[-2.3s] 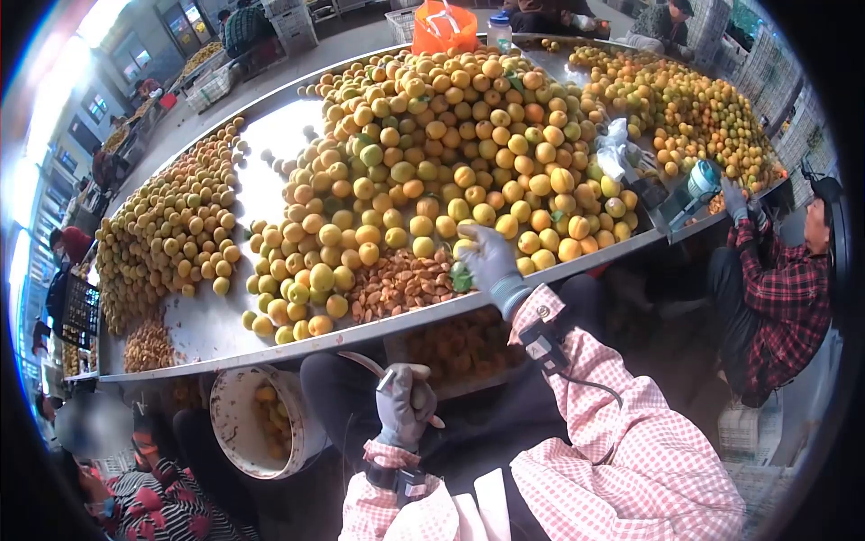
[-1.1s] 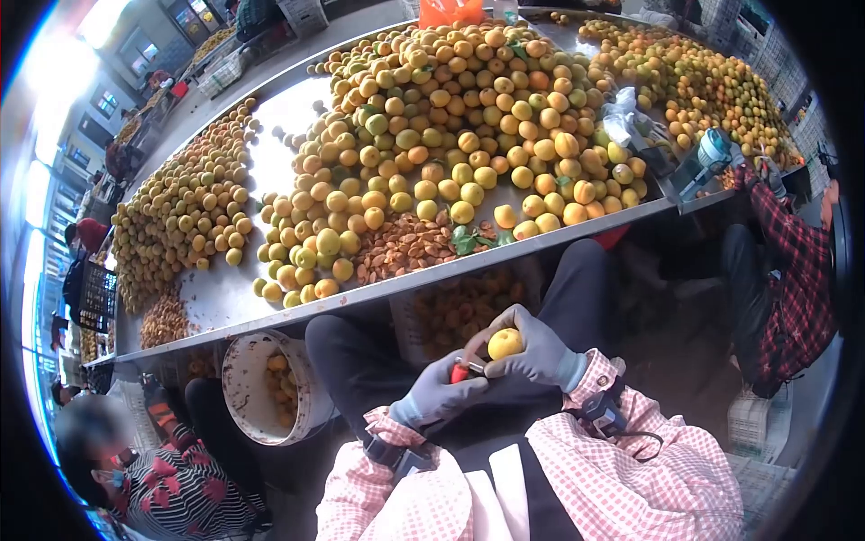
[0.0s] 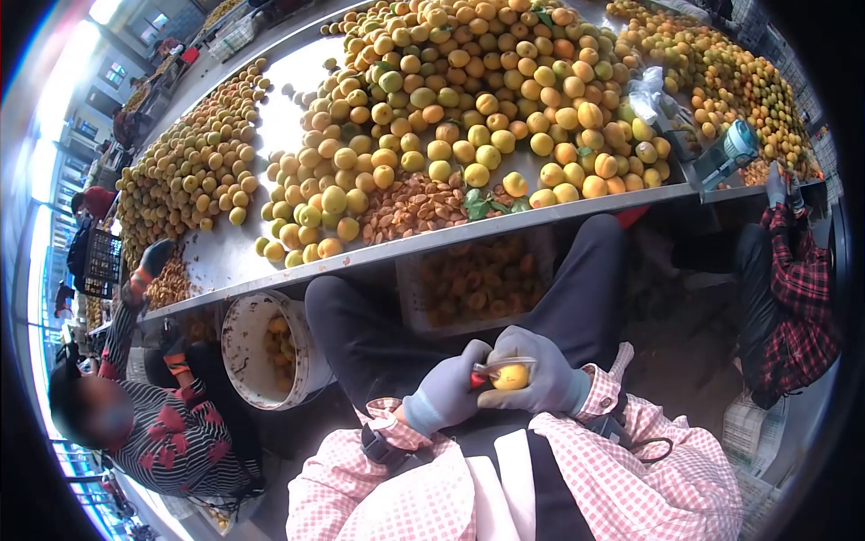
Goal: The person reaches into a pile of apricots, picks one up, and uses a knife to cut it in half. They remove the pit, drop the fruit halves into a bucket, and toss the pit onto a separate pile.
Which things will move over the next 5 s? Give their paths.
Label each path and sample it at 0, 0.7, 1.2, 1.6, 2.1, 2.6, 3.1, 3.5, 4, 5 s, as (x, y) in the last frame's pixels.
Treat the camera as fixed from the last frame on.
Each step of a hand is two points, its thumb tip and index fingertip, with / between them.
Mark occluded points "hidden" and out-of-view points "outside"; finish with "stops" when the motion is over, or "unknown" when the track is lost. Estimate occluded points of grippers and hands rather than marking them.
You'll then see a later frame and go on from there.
red-handled curved knife: (489, 371) (447, 319) (480, 356) (475, 360) (479, 350) (474, 326) (477, 323) (476, 318) (468, 319) (486, 328)
yellow apricot: (510, 376) (530, 320) (532, 336) (522, 342) (516, 344) (513, 303) (509, 302) (504, 296) (490, 309) (512, 337)
left hand: (494, 390)/(489, 358) (472, 350)/(478, 296) (493, 364)/(486, 334) (478, 367)/(473, 336) (482, 351)/(478, 322) (493, 340)/(481, 331) (485, 337)/(474, 324) (476, 331)/(468, 318) (464, 330)/(454, 318) (515, 360)/(491, 290)
right hand: (485, 406)/(498, 366) (509, 339)/(517, 305) (514, 371)/(519, 317) (498, 370)/(511, 321) (491, 366)/(506, 318) (527, 306)/(503, 269) (506, 308)/(498, 266) (522, 298)/(505, 264) (499, 303)/(488, 276) (526, 287)/(501, 304)

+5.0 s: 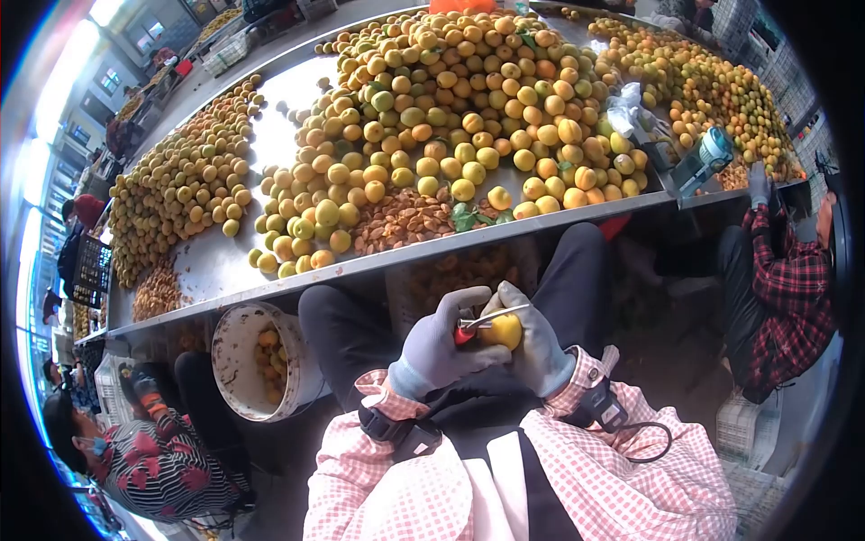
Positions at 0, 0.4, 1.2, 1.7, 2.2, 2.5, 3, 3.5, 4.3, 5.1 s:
red-handled curved knife: (476, 325) (486, 333) (505, 328) (493, 308) (467, 273) (430, 211) (430, 221) (430, 221) (430, 221) (428, 211)
yellow apricot: (500, 330) (494, 345) (505, 320) (497, 306) (497, 304) (498, 283) (497, 279) (512, 288) (507, 296) (497, 265)
left hand: (504, 355)/(479, 290) (507, 369)/(487, 292) (517, 338)/(512, 276) (518, 320)/(491, 249) (485, 272)/(497, 262) (455, 221)/(432, 205) (510, 298)/(482, 218) (527, 291)/(504, 270) (446, 265)/(463, 275) (420, 242)/(414, 206)
right hand: (511, 285)/(489, 302) (496, 296)/(482, 316) (490, 296)/(478, 291) (480, 287)/(482, 286) (515, 272)/(504, 281) (510, 243)/(495, 255) (504, 241)/(486, 249) (513, 258)/(501, 261) (501, 282)/(491, 278) (450, 214)/(450, 213)

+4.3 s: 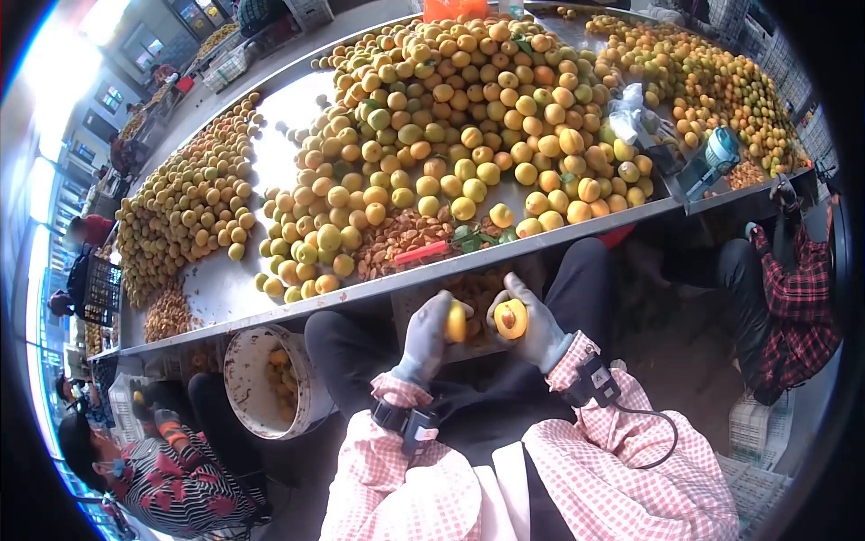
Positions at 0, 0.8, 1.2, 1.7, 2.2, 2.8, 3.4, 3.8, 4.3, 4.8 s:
red-handled curved knife: (428, 250) (426, 240) (409, 268) (410, 323) (404, 323) (401, 329) (401, 338) (401, 345) (406, 341) (408, 321)
yellow apricot: (510, 319) (497, 294) (487, 275) (480, 407) (485, 398) (500, 371) (495, 376) (491, 381) (488, 379) (479, 360)
left hand: (446, 293)/(464, 301) (420, 271)/(411, 235) (416, 260)/(395, 229) (430, 342)/(455, 301) (396, 297)/(419, 266) (406, 307)/(423, 286) (409, 318)/(424, 300) (414, 328)/(431, 310) (419, 321)/(433, 309) (418, 293)/(435, 286)
right hand: (503, 306)/(494, 301) (450, 238)/(450, 237) (464, 285)/(458, 267) (464, 380)/(441, 385) (468, 370)/(463, 370) (481, 391)/(477, 361) (481, 396)/(474, 362) (479, 396)/(472, 368) (475, 396)/(470, 374) (459, 373)/(466, 341)

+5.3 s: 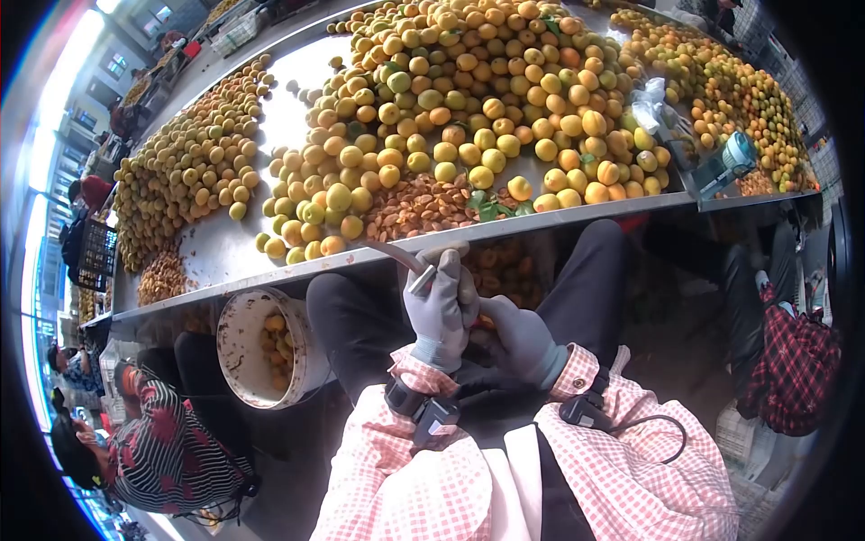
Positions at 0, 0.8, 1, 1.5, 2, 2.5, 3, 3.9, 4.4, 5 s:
red-handled curved knife: (426, 275) (416, 262) (407, 260) (370, 274) (390, 269) (384, 263) (460, 302) (401, 308) (408, 302) (422, 282)
yellow apricot: (484, 322) (464, 329) (470, 325) hidden hidden hidden hidden hidden hidden hidden
brown apricot pit: hidden (471, 316) (476, 305) (478, 239) hidden hidden hidden hidden hidden hidden
greenish-yellow apricot: hidden hidden hidden hidden (371, 147) (385, 173) (478, 288) (415, 206) (393, 209) (393, 209)
left hand: (450, 253)/(461, 249) (441, 248)/(452, 247) (427, 245)/(440, 243) (386, 258)/(401, 259) (410, 262)/(422, 264) (407, 257)/(415, 258) (482, 313)/(471, 297) (425, 309)/(425, 307) (428, 301)/(427, 306) (441, 282)/(436, 283)
right hand: (472, 334)/(477, 304) (465, 313)/(452, 316) (464, 312)/(452, 305) (464, 246)/(456, 238) (367, 153)/(363, 136) (396, 164)/(382, 164) (466, 265)/(461, 270) (395, 206)/(409, 198) (547, 121)/(543, 98) (554, 218)/(527, 228)

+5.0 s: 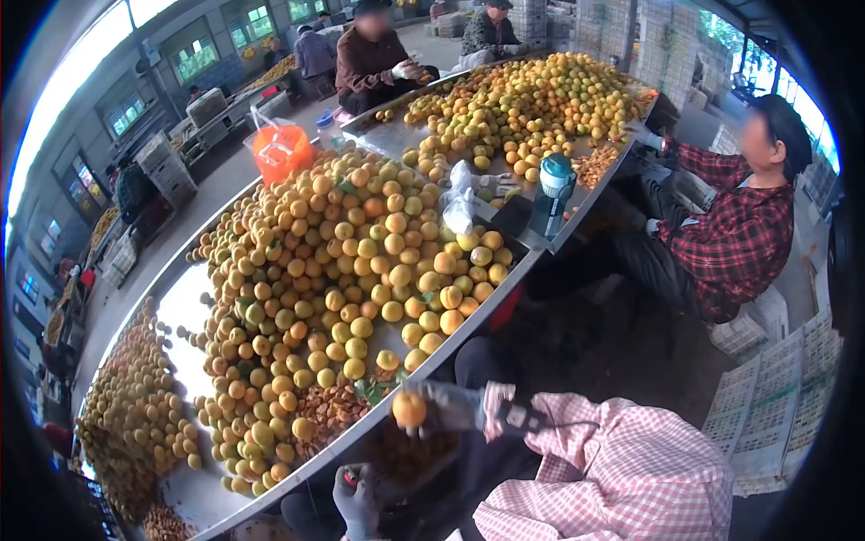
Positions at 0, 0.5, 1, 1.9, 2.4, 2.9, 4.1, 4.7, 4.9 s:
red-handled curved knife: (351, 476) (398, 470) (414, 482) (411, 465) (414, 475) (411, 486) (386, 504) (420, 514) (425, 512)
orange-yellow apricot: (409, 408) (423, 467) (429, 485) (423, 475) (438, 474) (427, 490) (431, 472) (424, 496) (425, 500)
left hand: (365, 469)/(363, 471) (424, 486)/(401, 474) (411, 495)/(399, 485) (409, 483)/(398, 475) (435, 502)/(408, 456) (438, 503)/(401, 473) (405, 513)/(389, 492) (434, 521)/(414, 508) (432, 524)/(422, 510)
right hand: (409, 388)/(395, 406) (412, 481)/(402, 461) (421, 510)/(415, 479) (417, 490)/(417, 466) (438, 495)/(425, 458) (426, 514)/(410, 484) (434, 497)/(413, 459) (434, 524)/(409, 485) (436, 529)/(409, 491)

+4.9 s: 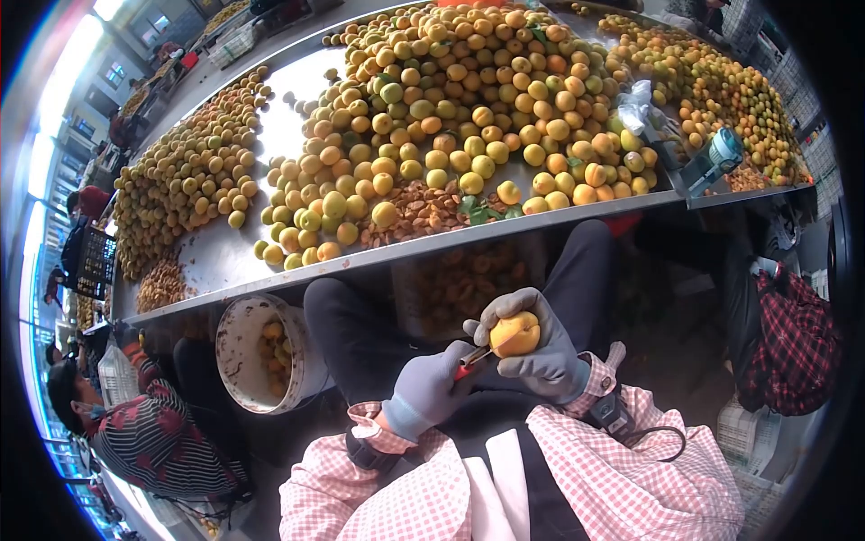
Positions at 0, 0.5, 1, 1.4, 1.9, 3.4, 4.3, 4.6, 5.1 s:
red-handled curved knife: (472, 360) (474, 325) (470, 317) (469, 314) (440, 324) (475, 351) (472, 340) (430, 317) (485, 332)
orange-yellow apricot: (515, 334) (505, 297) (498, 293) (492, 286) (507, 278) (521, 334) (506, 319) (525, 285) (496, 332)
left hand: (468, 378)/(472, 355) (484, 342)/(471, 331) (471, 335)/(462, 325) (475, 330)/(461, 323) (457, 338)/(455, 329) (471, 359)/(478, 334) (471, 346)/(473, 321) (457, 323)/(454, 315) (508, 369)/(483, 283)
right hand: (502, 376)/(505, 313) (513, 309)/(497, 269) (485, 311)/(486, 273) (497, 290)/(495, 258) (530, 260)/(503, 270) (508, 371)/(501, 308) (484, 349)/(492, 297) (540, 271)/(514, 271) (496, 298)/(481, 308)

